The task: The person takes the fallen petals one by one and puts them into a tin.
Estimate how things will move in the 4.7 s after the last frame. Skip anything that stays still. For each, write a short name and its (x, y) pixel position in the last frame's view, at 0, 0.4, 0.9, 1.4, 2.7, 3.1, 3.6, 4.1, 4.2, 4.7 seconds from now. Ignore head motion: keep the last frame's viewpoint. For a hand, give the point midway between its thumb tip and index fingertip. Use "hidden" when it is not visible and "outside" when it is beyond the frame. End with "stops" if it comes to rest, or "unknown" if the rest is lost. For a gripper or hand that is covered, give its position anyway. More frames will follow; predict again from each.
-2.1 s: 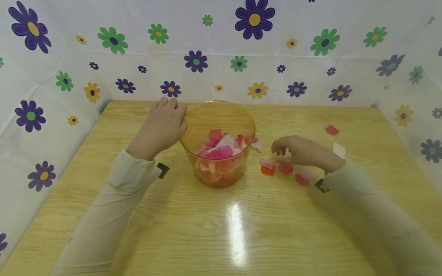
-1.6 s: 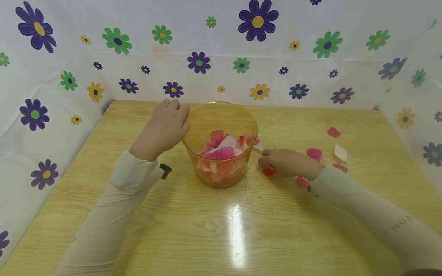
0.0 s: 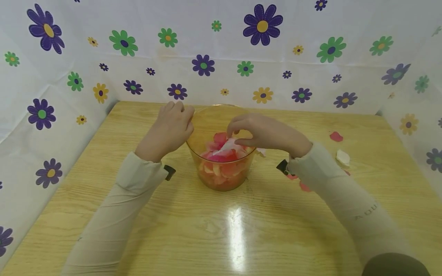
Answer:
pale pink petal: (260, 152) (260, 152) (260, 152) hidden hidden hidden (254, 104) (214, 150) (205, 153) (205, 153)
right hand: (226, 141) (259, 121) (261, 146) (240, 146) (244, 148) (246, 144) (236, 113) (217, 149) (221, 145) (266, 126)

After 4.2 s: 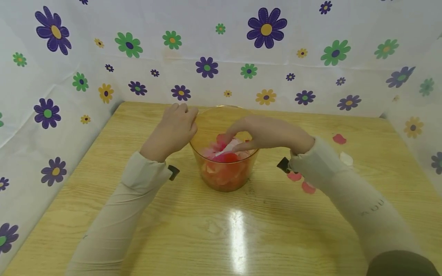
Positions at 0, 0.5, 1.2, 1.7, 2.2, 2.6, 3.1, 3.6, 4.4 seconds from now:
magenta petal: (320, 160) (320, 160) (320, 160) (319, 159) (321, 159) (319, 158) (322, 155) (285, 130) (215, 158)
right hand: (224, 148) (269, 130) (304, 153) (303, 160) (303, 160) (305, 159) (308, 154) (274, 132) (254, 123)

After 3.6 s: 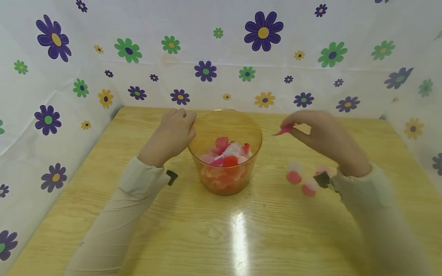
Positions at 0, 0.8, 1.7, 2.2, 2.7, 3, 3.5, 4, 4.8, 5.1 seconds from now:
magenta petal: (284, 131) (214, 160) stops
rose-red petal: hidden hidden (340, 138) (352, 143) (352, 161) (351, 160) (308, 114) (236, 125) (213, 149) (213, 149)
cream-white petal: (347, 161) (347, 161) (347, 161) (347, 161) (346, 163) (344, 163) (299, 120) (231, 139) (227, 148) (227, 148)
right hand: (273, 133) (253, 124) (320, 141) (329, 151) (328, 159) (329, 158) (288, 118) (222, 130) (293, 139) (314, 153)

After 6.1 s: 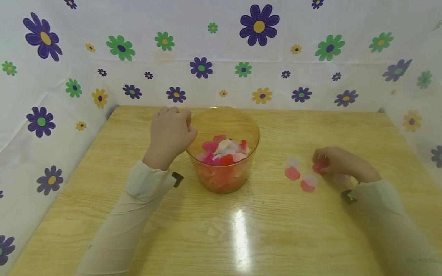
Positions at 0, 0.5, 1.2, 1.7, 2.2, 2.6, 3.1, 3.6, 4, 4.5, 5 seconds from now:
deep pink and white petal: (320, 166) (320, 163) (266, 124) (237, 141) (246, 151) stops
coral and white petal: (309, 183) (309, 183) (309, 183) (309, 183) (309, 183) (309, 183) (307, 184) (304, 180) (301, 175) (284, 116) (228, 128)
right hand: (303, 166) (303, 165) (252, 132) (223, 135) (262, 137) (288, 169) (292, 179) (291, 180) (293, 173) (271, 125) (221, 134)

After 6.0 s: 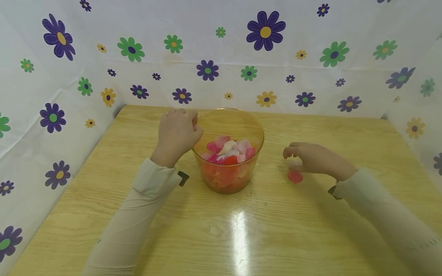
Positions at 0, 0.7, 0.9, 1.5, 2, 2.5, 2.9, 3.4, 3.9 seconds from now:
coral and white petal: (296, 172) (296, 170) (295, 169) (299, 156) (247, 114) (236, 170) stops
right hand: (277, 162) (280, 169) (280, 168) (284, 157) (231, 124) (254, 128) (312, 153) (324, 175) (326, 175)

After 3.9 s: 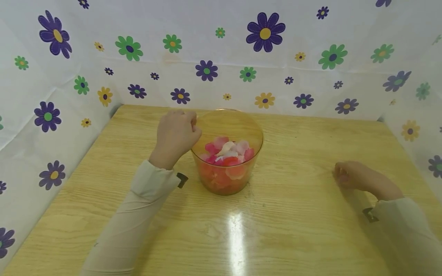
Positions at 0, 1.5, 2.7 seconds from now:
white petal with a pink edge: (343, 178) (227, 154) hidden
right hand: (324, 176) (210, 133) unknown

